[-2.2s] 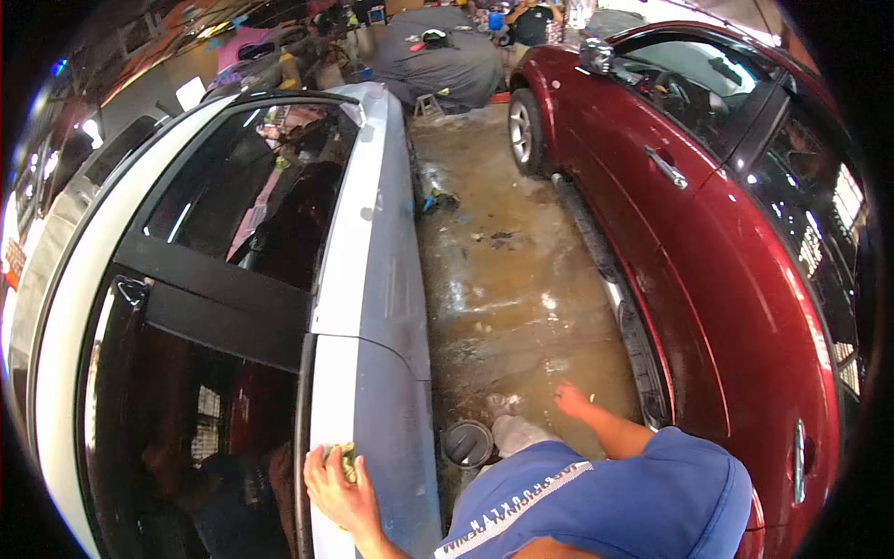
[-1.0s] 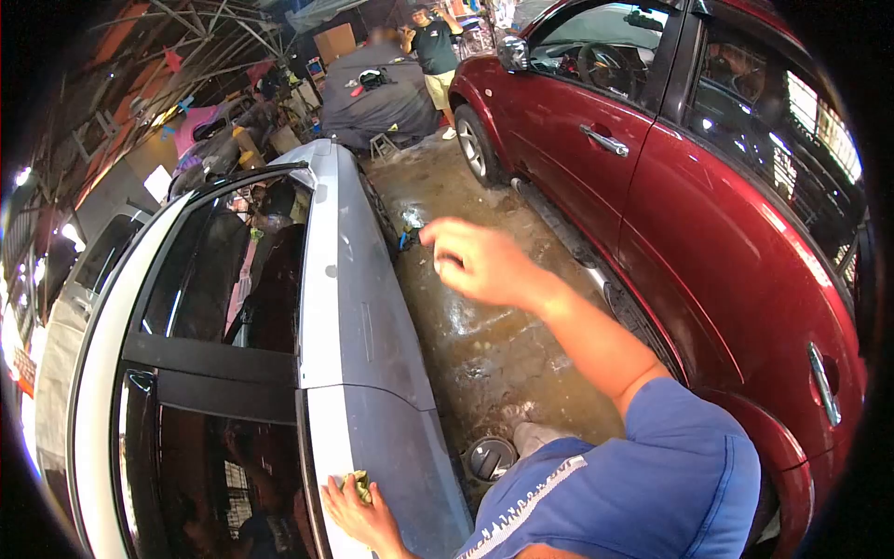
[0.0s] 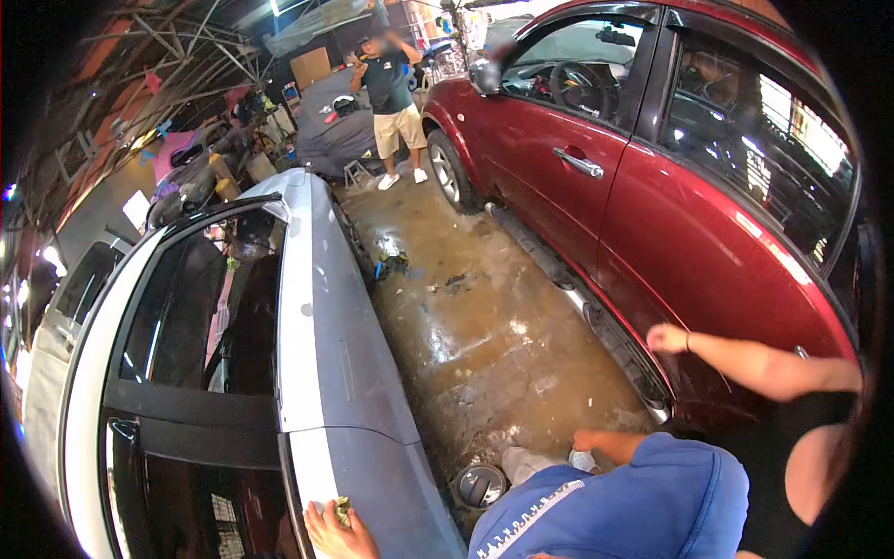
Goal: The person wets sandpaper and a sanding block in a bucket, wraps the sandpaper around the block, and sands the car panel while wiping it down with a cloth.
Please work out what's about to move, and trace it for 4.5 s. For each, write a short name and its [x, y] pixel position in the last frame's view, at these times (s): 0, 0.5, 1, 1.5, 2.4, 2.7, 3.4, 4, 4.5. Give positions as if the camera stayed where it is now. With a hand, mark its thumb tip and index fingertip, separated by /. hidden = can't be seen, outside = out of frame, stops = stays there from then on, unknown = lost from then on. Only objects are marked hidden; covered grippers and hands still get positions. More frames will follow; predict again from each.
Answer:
yellow-green cloth: [341, 511] [336, 495] [336, 495] [335, 495] [336, 494] [336, 494] [335, 495] [334, 495] [330, 487]
dark gray sandpaper piece: hidden hidden hidden hidden hidden hidden [575, 450] [572, 452] [478, 441]
left hand: [351, 515]/[331, 506] [343, 500]/[324, 491] stops
right hand: [572, 450]/[578, 448] [550, 449]/[557, 447] [549, 445]/[558, 445] [552, 447]/[559, 444] [550, 449]/[557, 448] [553, 449]/[558, 446] [556, 447]/[557, 446] [552, 447]/[548, 448] [483, 445]/[473, 443]

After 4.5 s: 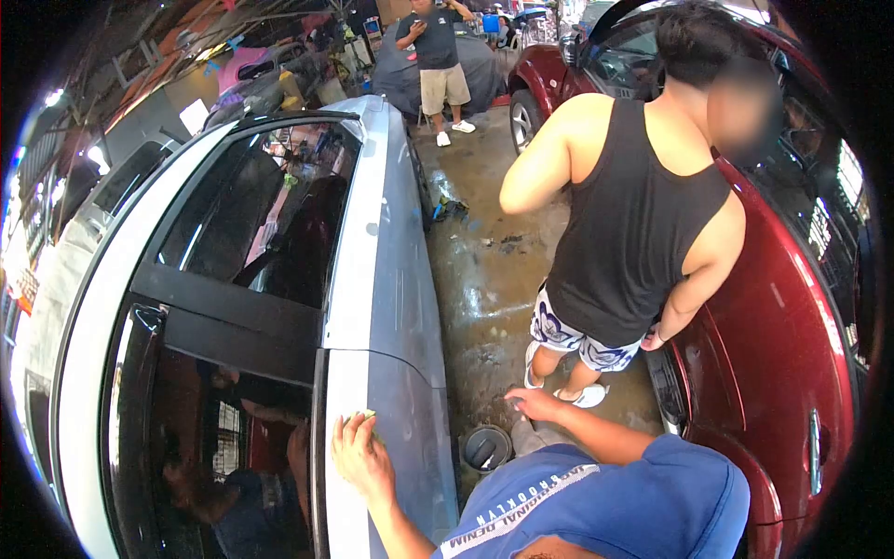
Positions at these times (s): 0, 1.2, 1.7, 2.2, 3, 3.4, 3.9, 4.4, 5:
yellow-green cloth: [365, 416] [464, 477] [468, 467] [476, 464] [488, 461] stops
dark gray sandpaper piece: [514, 401] [457, 434] [445, 438] [462, 433] [489, 424] [479, 423] [481, 422] [480, 428] [472, 416]
left hand: [369, 432]/[370, 421] [471, 450]/[460, 445] [464, 439]/[460, 432] unknown
right hand: [518, 406]/[508, 402] [473, 448]/[473, 450] [498, 363]/[497, 297] unknown

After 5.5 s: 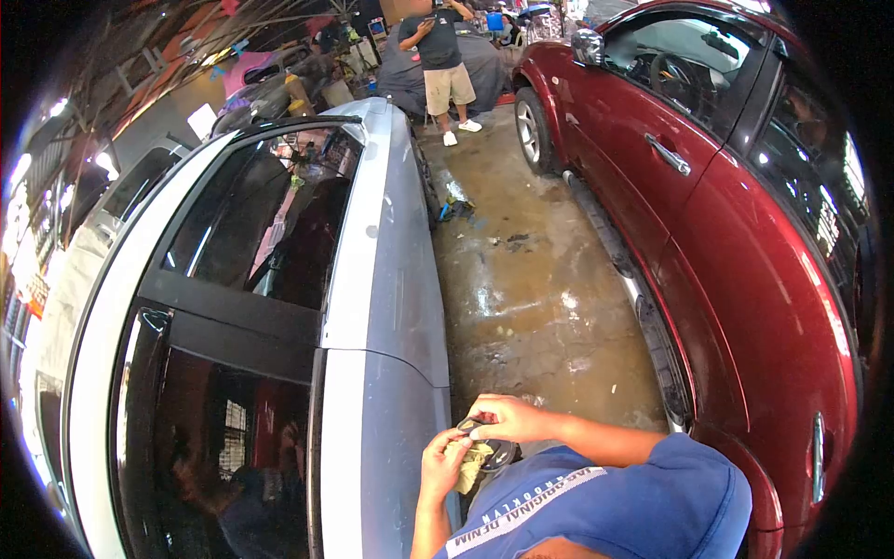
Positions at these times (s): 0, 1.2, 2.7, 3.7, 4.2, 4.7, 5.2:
dark gray sandpaper piece: [469, 426] [484, 437] [472, 429] [466, 427] [468, 430] [470, 424] [443, 415]
left hand: [469, 441]/[466, 436] [458, 437]/[460, 435] [476, 438]/[475, 438] [477, 443]/[474, 444] [475, 444]/[470, 443] [478, 446]/[472, 446] [463, 426]/[446, 402]
right hand: [472, 436]/[471, 423] [468, 424]/[468, 423] [472, 428]/[472, 426] [460, 421]/[458, 423] [457, 411]/[456, 413] [461, 406]/[460, 406] [466, 419]/[458, 382]

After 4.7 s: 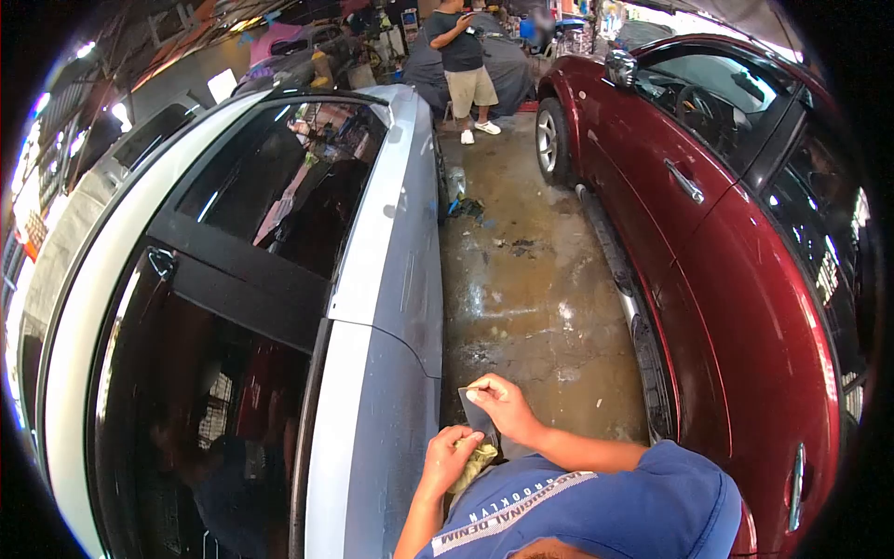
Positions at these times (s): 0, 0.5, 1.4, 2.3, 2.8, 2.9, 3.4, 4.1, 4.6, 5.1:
yellow-green cloth: [475, 464] [471, 447] [502, 348] [487, 441] [443, 465] [431, 465] [326, 526] outside [330, 520] [328, 522]
dark gray sandpaper piece: [476, 412] [451, 400] [498, 306] [496, 403] [425, 436] [410, 439] hidden hidden hidden [329, 377]
left hand: [479, 437]/[472, 436] [468, 414]/[453, 388] [512, 333]/[471, 241] [482, 415]/[480, 401] [427, 444]/[423, 440] [409, 446]/[401, 442] [323, 501]/[309, 511] [328, 511]/[318, 510] [322, 506]/[315, 512] [320, 507]/[315, 513]
right hand: [470, 393]/[467, 393] [477, 405]/[473, 367] [587, 346]/[600, 242] [493, 409]/[489, 403] [436, 436]/[430, 433] [417, 436]/[411, 433] [342, 416]/[336, 420] [336, 413]/[330, 412] [326, 417]/[325, 414] [326, 425]/[328, 420]

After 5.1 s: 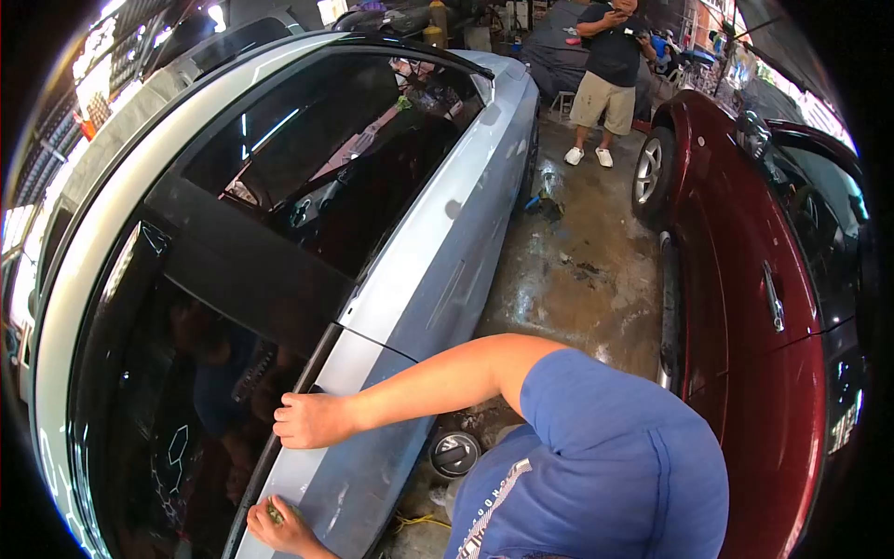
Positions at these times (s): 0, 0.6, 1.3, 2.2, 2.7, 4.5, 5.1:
yellow-green cloth: [274, 514] [274, 514] [275, 515] [333, 382] [275, 546] hidden outside
dark gray sandpaper piece: [317, 391] [371, 289] [348, 337] [455, 379] [366, 362] hidden [333, 449]
left hand: [271, 499]/[265, 502] [271, 501]/[265, 504] [271, 505]/[265, 503] [364, 341]/[361, 324] [270, 538]/[261, 533] unknown
right hand: [298, 439]/[302, 434] [351, 338]/[354, 336] [325, 382]/[330, 380] [433, 350]/[432, 347] [347, 332]/[353, 334] unknown

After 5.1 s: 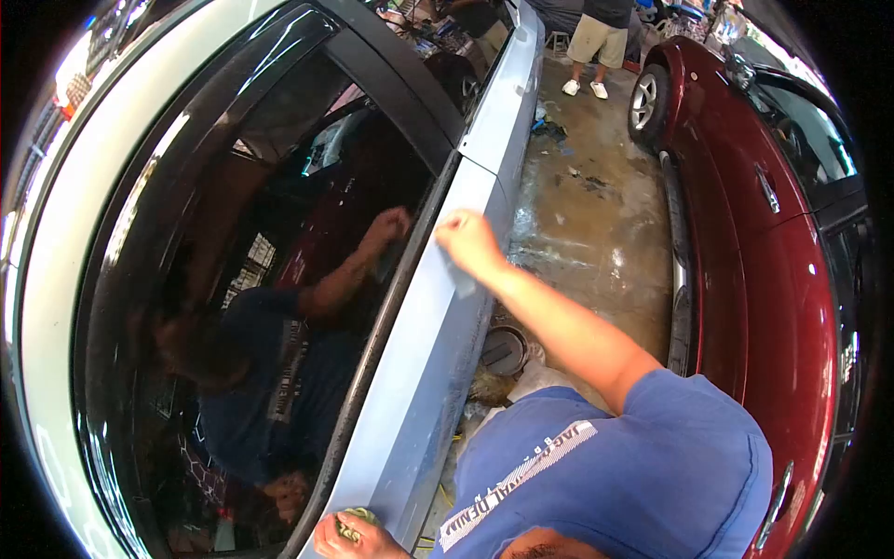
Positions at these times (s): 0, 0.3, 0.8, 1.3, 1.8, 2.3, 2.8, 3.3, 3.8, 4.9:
yellow-green cloth: [353, 524] [353, 524] [353, 523] [354, 515] [414, 346] [536, 415] [549, 435] [520, 480] outside outside
dark gray sandpaper piece: [460, 275] [479, 185] [463, 243] [497, 364] [573, 349] [583, 362] [523, 400] [507, 455] [351, 539] [309, 546]
left hand: [336, 517]/[330, 518] [335, 517]/[330, 518] [335, 515]/[330, 516] [342, 507]/[336, 504] [449, 290]/[452, 285] [576, 377]/[571, 364] [540, 408]/[533, 411] [500, 464]/[498, 463] outside outside
right hand: [437, 231]/[441, 237] [462, 156]/[463, 160] [440, 208]/[447, 213] [455, 344]/[457, 342] [551, 321]/[545, 317] [560, 351]/[549, 355] [531, 403]/[515, 396] [512, 457]/[507, 454] [357, 538]/[355, 539] [314, 543]/[312, 546]

